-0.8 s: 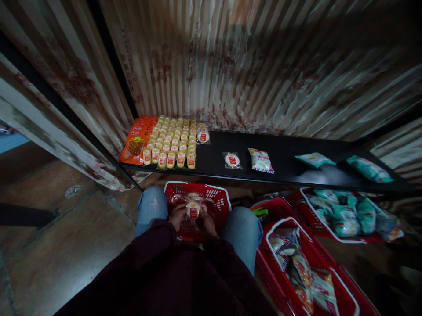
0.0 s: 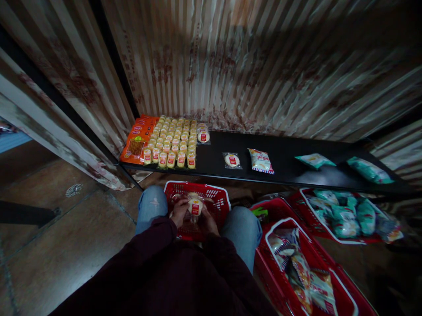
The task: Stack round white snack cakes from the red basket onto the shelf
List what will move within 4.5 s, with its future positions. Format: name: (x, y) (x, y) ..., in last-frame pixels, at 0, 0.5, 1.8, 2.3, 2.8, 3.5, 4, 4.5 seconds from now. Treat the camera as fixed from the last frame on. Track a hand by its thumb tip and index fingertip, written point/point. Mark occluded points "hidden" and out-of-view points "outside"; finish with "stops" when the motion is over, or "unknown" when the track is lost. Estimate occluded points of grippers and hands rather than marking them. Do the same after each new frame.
round white snack cake in clear wrapper with red label: (195, 207) (195, 207) (190, 209) (193, 211) (194, 210) (196, 208) (199, 201) (204, 189)
left hand: (191, 205)/(189, 201) (194, 204)/(193, 204) (184, 204)/(190, 207) (192, 214)/(190, 210) (192, 213)/(189, 209) (192, 209)/(189, 205) (192, 204)/(192, 200) (195, 193)/(198, 186)
right hand: (201, 207)/(199, 203) (199, 210)/(198, 205) (196, 212)/(194, 213) (196, 211)/(193, 212) (201, 210)/(198, 211) (200, 210)/(198, 208) (205, 204)/(204, 200) (209, 192)/(209, 187)

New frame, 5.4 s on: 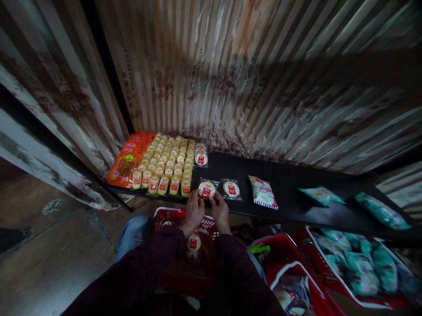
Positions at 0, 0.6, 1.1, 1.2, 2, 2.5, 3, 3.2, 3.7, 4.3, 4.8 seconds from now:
round white snack cake in clear wrapper with red label: (207, 190) (206, 177) (205, 169) (205, 167) (202, 161) stops
left hand: (199, 201)/(201, 191) (203, 188)/(201, 179) (206, 180)/(203, 170) (206, 178)/(204, 169) (207, 173)/(206, 166) (206, 171)/(204, 166) (207, 174)/(205, 169) (207, 179)/(207, 175) (181, 206)/(188, 193) (173, 198)/(177, 183) (172, 195)/(174, 180)
right hand: (210, 197)/(212, 191) (211, 183)/(210, 179) (211, 175)/(209, 170) (210, 173)/(209, 169) (208, 169)/(206, 166) (208, 168)/(207, 163) (209, 174)/(209, 169) (209, 178)/(209, 171) (189, 188)/(196, 177) (183, 183)/(196, 175) (179, 178)/(193, 172)

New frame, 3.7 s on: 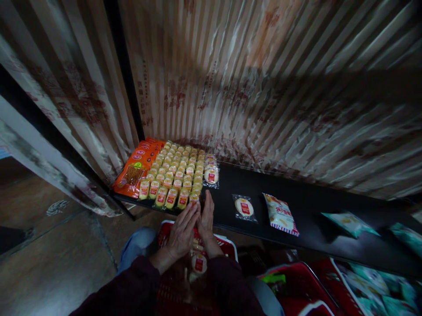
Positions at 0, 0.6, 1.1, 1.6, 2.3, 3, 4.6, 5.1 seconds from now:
left hand: (189, 225)/(198, 211) (181, 214)/(186, 197) (180, 209)/(183, 194) (178, 210)/(175, 194) (180, 203)/(177, 190) (180, 203)/(177, 190) unknown
right hand: (199, 204)/(206, 191) (192, 198)/(206, 189) (189, 192)/(203, 185) (188, 193)/(206, 186) (190, 191)/(203, 183) (189, 193)/(203, 183) unknown

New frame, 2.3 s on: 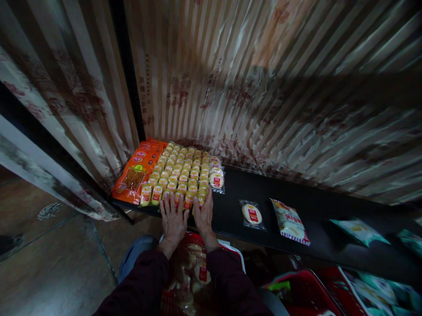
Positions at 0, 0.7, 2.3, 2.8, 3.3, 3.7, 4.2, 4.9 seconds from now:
round white snack cake in clear wrapper with red label: hidden hidden hidden hidden (198, 286) (203, 280) (205, 281) (207, 282)

